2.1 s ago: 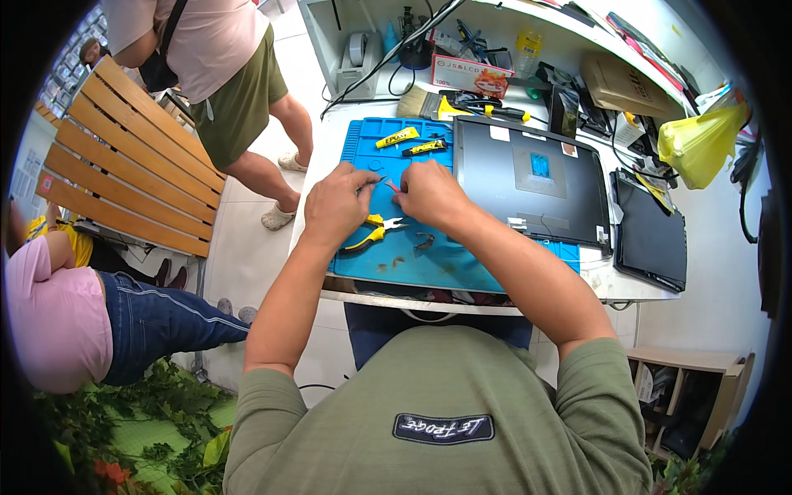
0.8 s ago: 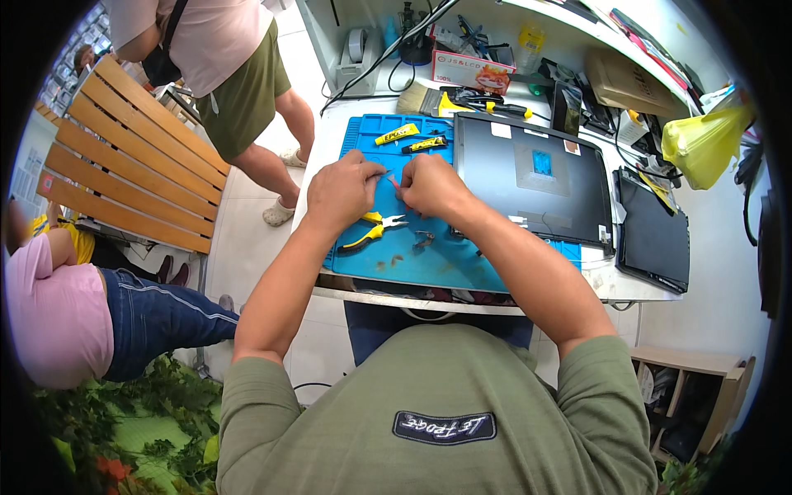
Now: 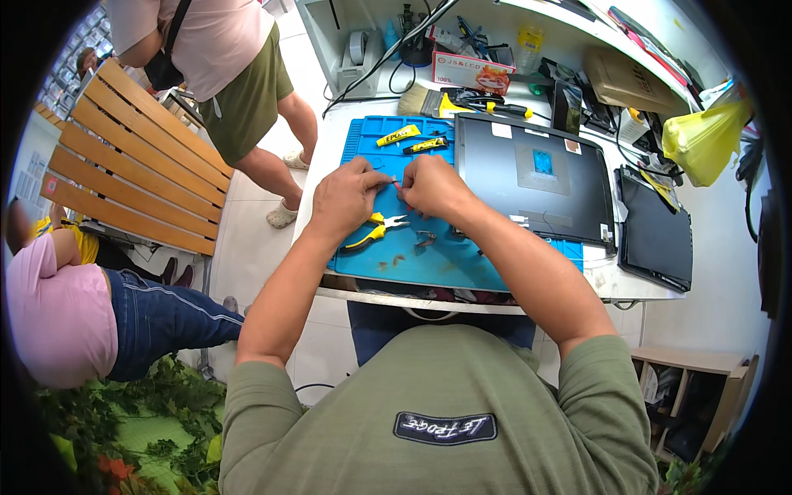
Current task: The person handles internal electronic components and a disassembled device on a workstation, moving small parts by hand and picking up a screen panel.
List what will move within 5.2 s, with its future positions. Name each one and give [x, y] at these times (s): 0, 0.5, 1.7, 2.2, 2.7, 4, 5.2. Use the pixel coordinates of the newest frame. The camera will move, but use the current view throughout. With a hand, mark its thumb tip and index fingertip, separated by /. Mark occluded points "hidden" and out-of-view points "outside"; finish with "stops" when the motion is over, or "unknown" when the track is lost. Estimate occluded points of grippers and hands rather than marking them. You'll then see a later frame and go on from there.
thin metal blade tool: [390, 182] [382, 173] [369, 159] [377, 159] [371, 163] [369, 157] [388, 180]
left hand: [379, 187]/[387, 182] [376, 180]/[383, 176] [365, 161]/[367, 157] [367, 162]/[373, 157] [359, 164]/[365, 159] [354, 162]/[364, 157] [377, 184]/[386, 179]

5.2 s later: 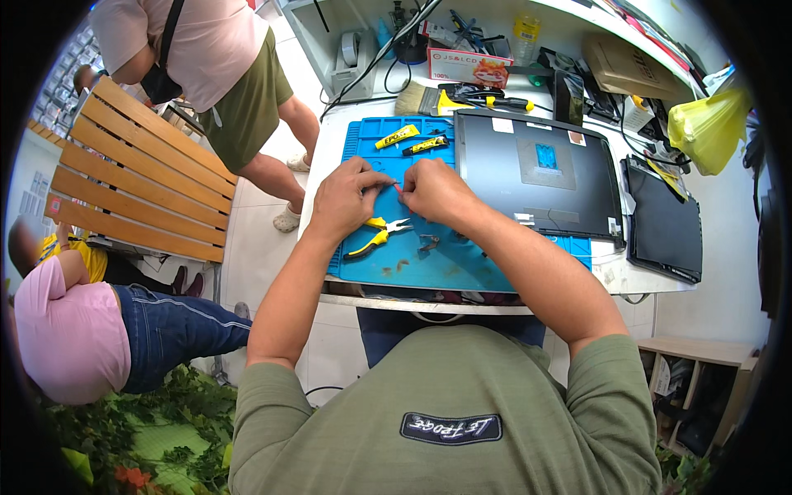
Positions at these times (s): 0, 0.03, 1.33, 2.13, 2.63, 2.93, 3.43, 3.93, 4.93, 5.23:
right hand: [406, 198]/[408, 198] [404, 197]/[408, 198] [408, 197]/[408, 199] [403, 195]/[409, 198] [403, 196]/[408, 198] [405, 198]/[408, 198] [405, 196]/[408, 198] [405, 195]/[410, 194] [413, 189]/[413, 183] [413, 189]/[412, 182]

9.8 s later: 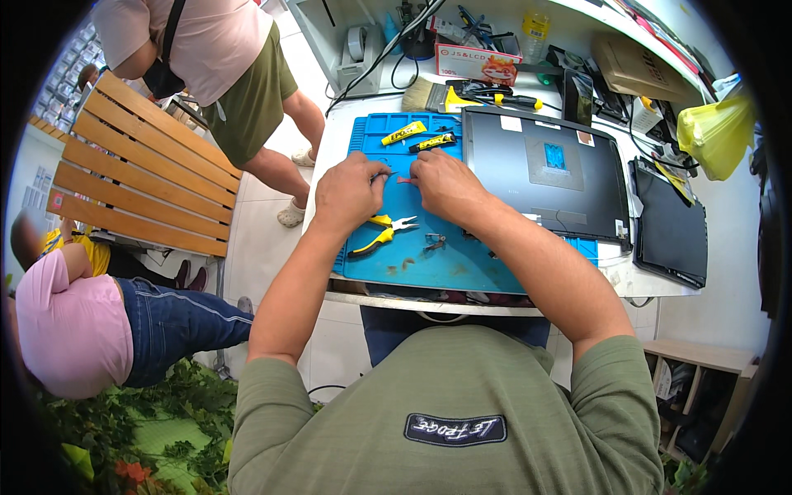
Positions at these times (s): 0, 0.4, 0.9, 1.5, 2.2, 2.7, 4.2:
pink plastic pry tool: [406, 181] [404, 180] [406, 181] [403, 183] [389, 169] stops
thin metal blade tool: [389, 174] [387, 175] [391, 183] [372, 174] [364, 166] [374, 166] [377, 163]
left hand: [384, 180]/[387, 176] [385, 181]/[388, 178] [384, 184]/[386, 179] [367, 178]/[370, 172] [362, 169]/[364, 163] [371, 169]/[374, 165] [370, 164]/[377, 158]
right hand: [421, 188]/[419, 180] [421, 188]/[419, 181] [417, 186]/[419, 180] [410, 187]/[421, 185] [394, 171]/[399, 173] [394, 176]/[401, 178] [398, 176]/[403, 176]

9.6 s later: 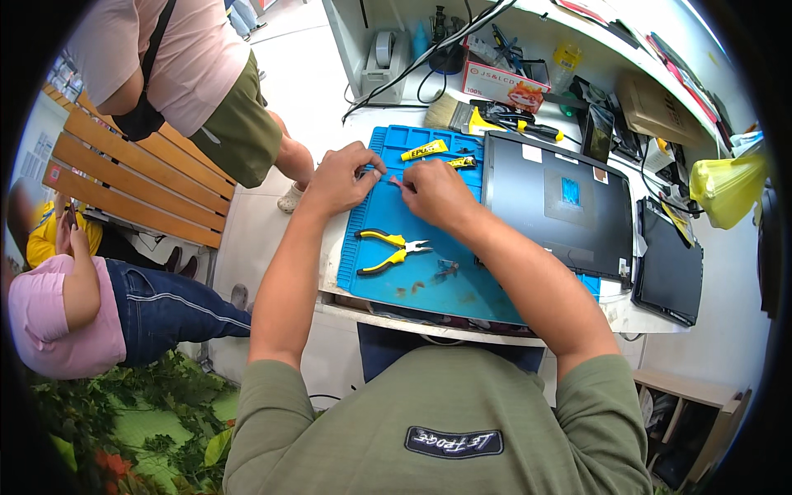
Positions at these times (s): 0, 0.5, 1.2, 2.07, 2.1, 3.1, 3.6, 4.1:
left hand: [377, 178]/[380, 174] [373, 169]/[374, 165] [391, 177]/[390, 174] [384, 175]/[383, 172] [385, 175]/[384, 172] [384, 177]/[380, 176] [368, 168]/[365, 164] [385, 174]/[388, 166]
right hand: [405, 188]/[410, 189] [404, 185]/[410, 183] [407, 187]/[411, 182] [405, 189]/[410, 182] [405, 189]/[410, 183] [406, 189]/[416, 185] [414, 194]/[421, 191] [430, 203]/[439, 197]

